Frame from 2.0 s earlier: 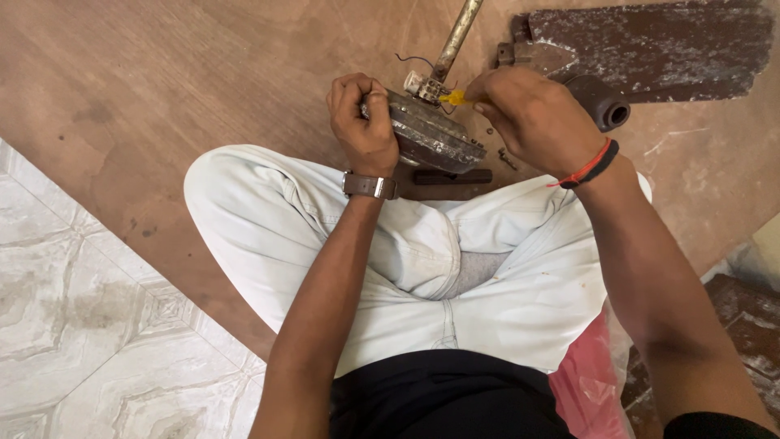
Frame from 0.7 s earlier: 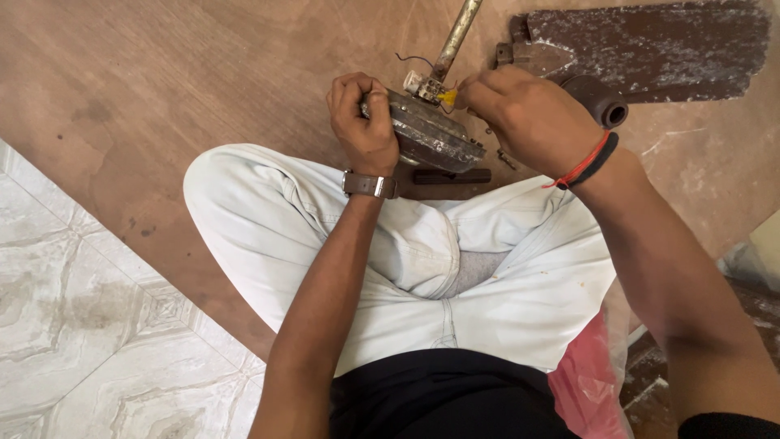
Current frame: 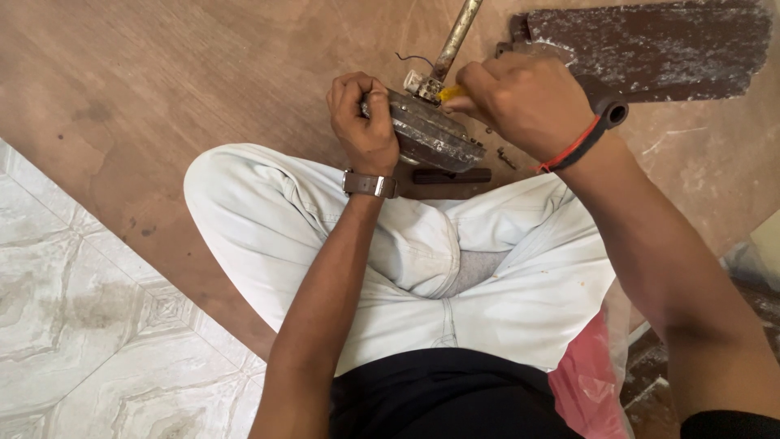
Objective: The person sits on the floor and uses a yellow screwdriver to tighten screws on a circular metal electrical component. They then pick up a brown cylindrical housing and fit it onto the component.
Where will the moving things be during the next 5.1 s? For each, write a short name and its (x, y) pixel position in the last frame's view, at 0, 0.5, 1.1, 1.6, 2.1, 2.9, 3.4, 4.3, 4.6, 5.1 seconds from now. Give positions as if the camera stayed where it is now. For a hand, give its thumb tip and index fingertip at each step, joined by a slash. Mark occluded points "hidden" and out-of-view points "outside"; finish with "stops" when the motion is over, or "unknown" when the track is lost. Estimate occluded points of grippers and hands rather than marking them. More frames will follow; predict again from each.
yellow screwdriver: (456, 93) (455, 86) (462, 83) (453, 87) (460, 83) (471, 88) (459, 96) (474, 93) (476, 100) (476, 89)
right hand: (450, 110)/(483, 89) (459, 90)/(455, 59) (460, 101)/(473, 68) (451, 78)/(477, 67) (447, 93)/(462, 68) (453, 103)/(491, 84) (458, 101)/(487, 91) (472, 108)/(481, 82) (456, 111)/(494, 98) (458, 95)/(481, 83)

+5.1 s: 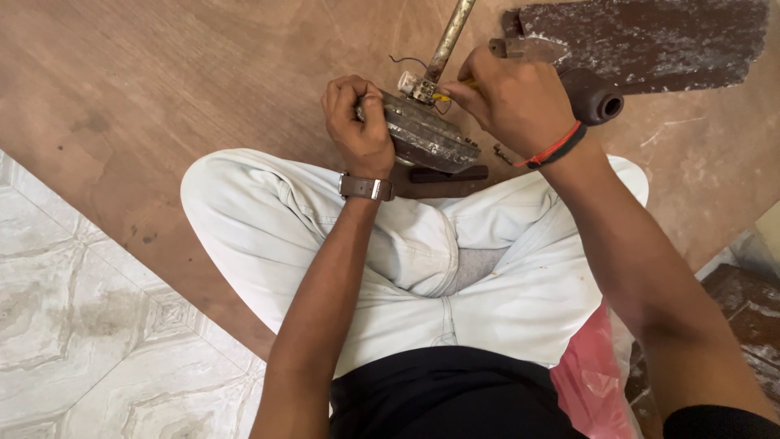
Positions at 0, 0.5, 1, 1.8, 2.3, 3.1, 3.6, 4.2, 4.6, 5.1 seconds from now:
yellow screwdriver: (467, 85) (471, 96) (467, 97) (454, 105) (462, 94) (461, 98) (454, 99) (445, 98) (449, 99) (449, 105)
right hand: (449, 92)/(471, 79) (461, 101)/(473, 88) (451, 102)/(482, 101) (457, 101)/(493, 105) (451, 104)/(481, 88) (477, 114)/(467, 91) (479, 117)/(464, 92) (442, 108)/(477, 98) (447, 111)/(468, 86) (459, 115)/(464, 98)

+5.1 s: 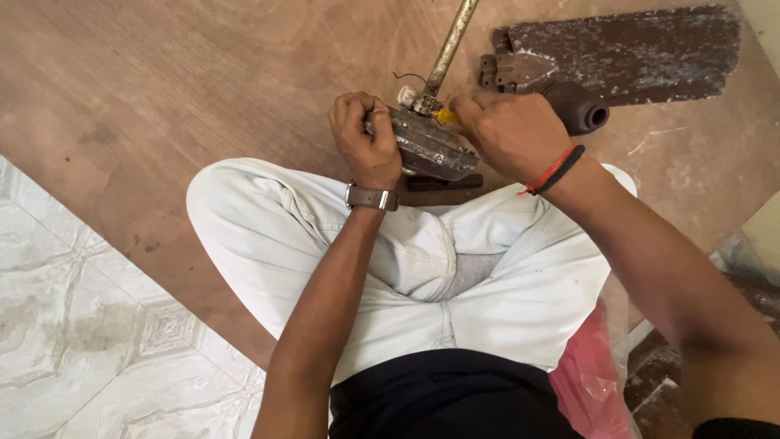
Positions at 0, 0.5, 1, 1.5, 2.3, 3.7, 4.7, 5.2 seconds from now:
yellow screwdriver: (450, 116) (442, 112) (458, 107) (451, 109) (451, 108) (456, 111) (473, 105) (527, 103)
left hand: (381, 109)/(381, 109) (383, 110)/(382, 110) (383, 108)/(381, 106) (385, 109)/(383, 108) (388, 113)/(385, 110) (392, 113)/(389, 112) (390, 116)/(389, 116) (398, 121)/(393, 118)
right hand: (459, 125)/(464, 109) (461, 123)/(465, 106) (458, 121)/(474, 91) (463, 120)/(488, 105) (452, 115)/(479, 94) (460, 122)/(490, 120) (458, 111)/(493, 109) (538, 62)/(521, 62)

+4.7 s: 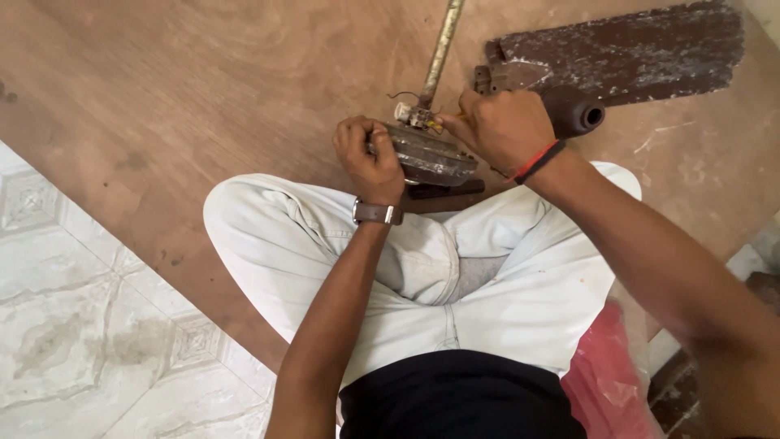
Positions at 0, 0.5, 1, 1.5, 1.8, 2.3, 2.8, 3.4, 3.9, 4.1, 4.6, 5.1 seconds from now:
round metal fan motor with rod: (420, 152) (420, 158) (414, 167) (405, 147) (406, 131) (437, 137) (447, 157) (434, 151) (435, 149) (434, 151) (434, 151) (441, 150)
yellow screwdriver: (458, 118) (507, 113) (451, 93) (459, 99) (492, 84) (498, 185) (533, 169) (504, 100) (485, 110) (474, 116) (469, 116) (502, 112)
left hand: (381, 132)/(380, 132) (388, 136)/(383, 134) (396, 129)/(393, 124) (404, 133)/(401, 125) (419, 124)/(406, 98) (436, 122)/(402, 101) (471, 182)/(452, 146) stops
right hand: (443, 124)/(477, 120) (514, 75)/(500, 76) (433, 114)/(433, 109) (454, 119)/(441, 109) (475, 95)/(471, 80) (463, 181)/(489, 144) (507, 167)/(512, 128) (527, 89)/(522, 88) (496, 103)/(500, 98) (485, 114)/(487, 109) (478, 115)/(483, 106) (521, 103)/(518, 102)

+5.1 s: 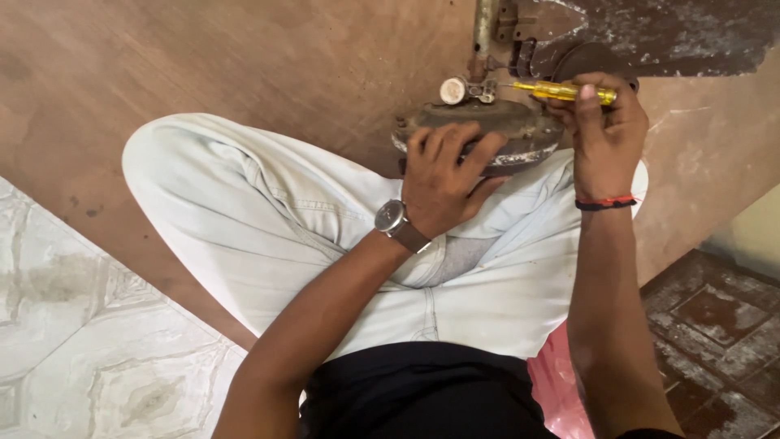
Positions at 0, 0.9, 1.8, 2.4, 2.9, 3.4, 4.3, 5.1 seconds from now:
yellow screwdriver: (557, 91) (554, 98) (546, 100) (545, 104) (547, 101) (549, 102) (563, 90) (531, 113)
left hand: (502, 181)/(499, 137) (504, 185)/(503, 143) (501, 188)/(501, 146) (500, 186)/(500, 145) (503, 189)/(504, 148) (505, 187)/(505, 148) (502, 189)/(504, 149) (499, 191)/(503, 154)
right hand: (587, 88)/(579, 81) (572, 97)/(574, 89) (552, 108)/(551, 93) (550, 111)/(559, 90) (569, 96)/(566, 71) (566, 100)/(573, 73) (557, 96)/(578, 75) (534, 121)/(538, 108)

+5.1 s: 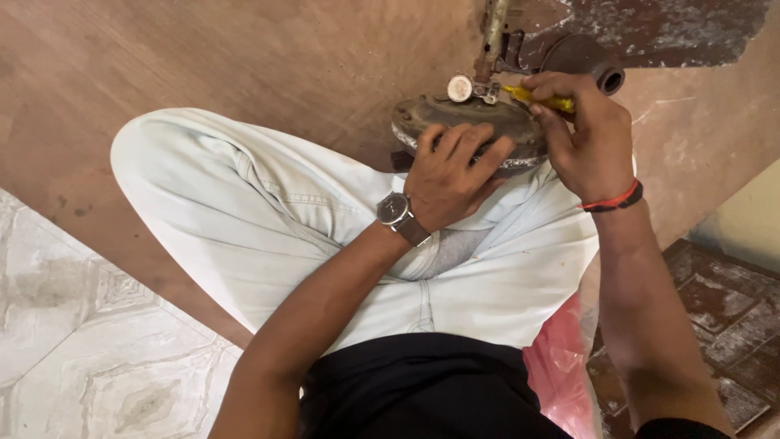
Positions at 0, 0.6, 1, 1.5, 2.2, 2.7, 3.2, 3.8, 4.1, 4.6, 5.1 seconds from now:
yellow screwdriver: (535, 98) (563, 66) (570, 82) (552, 69) (549, 83) (524, 98) (552, 89) (536, 97) (534, 94) (530, 89) (547, 82)
right hand: (538, 106)/(542, 92) (574, 68)/(591, 56) (543, 79)/(551, 76) (525, 78)/(523, 76) (520, 87)/(521, 80) (519, 100)/(507, 91) (533, 85)/(533, 81) (537, 99)/(525, 86) (526, 93)/(514, 80) (520, 91)/(516, 84) (525, 79)/(526, 75)

